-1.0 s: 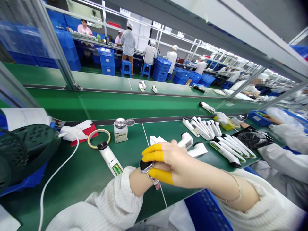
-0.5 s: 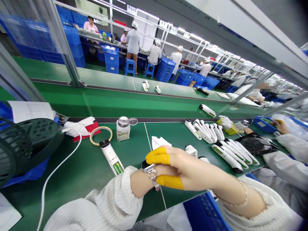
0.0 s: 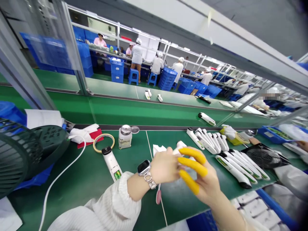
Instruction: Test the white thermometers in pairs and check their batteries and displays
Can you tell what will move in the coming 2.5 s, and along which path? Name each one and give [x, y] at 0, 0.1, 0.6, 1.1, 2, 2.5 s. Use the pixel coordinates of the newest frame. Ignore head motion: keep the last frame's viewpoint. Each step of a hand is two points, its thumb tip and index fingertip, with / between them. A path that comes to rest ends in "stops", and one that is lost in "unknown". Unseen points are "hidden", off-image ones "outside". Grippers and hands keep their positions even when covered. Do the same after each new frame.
white thermometer: [179, 150] [171, 139] [161, 146] [156, 147] stops
white thermometer: hidden [181, 146] [170, 146] [168, 149] stops
left hand: [184, 166]/[181, 162] [178, 153]/[174, 150] [170, 151]/[170, 149] [164, 148]/[150, 136] [164, 147]/[157, 139] [153, 140]/[159, 140]
right hand: [182, 171]/[180, 162] [185, 165]/[181, 161] [168, 143]/[167, 137] [168, 143]/[166, 142] [175, 143]/[165, 144] [172, 142]/[165, 145]

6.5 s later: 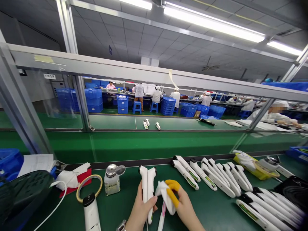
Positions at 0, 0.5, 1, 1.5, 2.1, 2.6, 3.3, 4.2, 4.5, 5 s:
white thermometer: [145, 191] [156, 191] [151, 193] [152, 194] [150, 195] [151, 195] [151, 193] stops
white thermometer: [151, 192] [162, 194] stops
white wiping cloth: [166, 195] [167, 172] [171, 185] [174, 184] stops
left hand: [157, 192]/[144, 180] [164, 211]/[157, 186] [161, 204]/[153, 186] [156, 192]/[156, 188] [151, 188]/[149, 180] [148, 187]/[149, 179] [148, 188]/[149, 178] [149, 187]/[149, 178] stops
right hand: [168, 190]/[166, 189] [165, 177]/[164, 174] [174, 177]/[174, 172] [161, 183]/[158, 180] [164, 182]/[157, 176] [163, 182]/[156, 178] [165, 183]/[158, 176] [164, 182]/[158, 176] [163, 182]/[158, 178] [161, 182]/[158, 179]

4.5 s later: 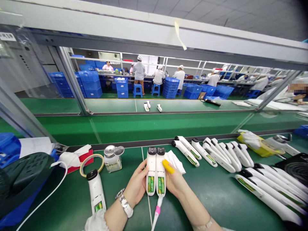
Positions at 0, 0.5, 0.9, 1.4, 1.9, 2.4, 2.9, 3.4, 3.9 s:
left hand: [150, 165]/[150, 158] [150, 166]/[151, 159] [150, 166]/[150, 158] [153, 169]/[151, 162] [141, 160]/[152, 165] [145, 162]/[150, 160] [145, 162]/[149, 161] [145, 163]/[148, 161] [147, 164]/[148, 158]
right hand: [163, 160]/[159, 157] [162, 161]/[158, 158] [162, 162]/[158, 157] [164, 161]/[162, 156] [160, 165]/[158, 159] stops

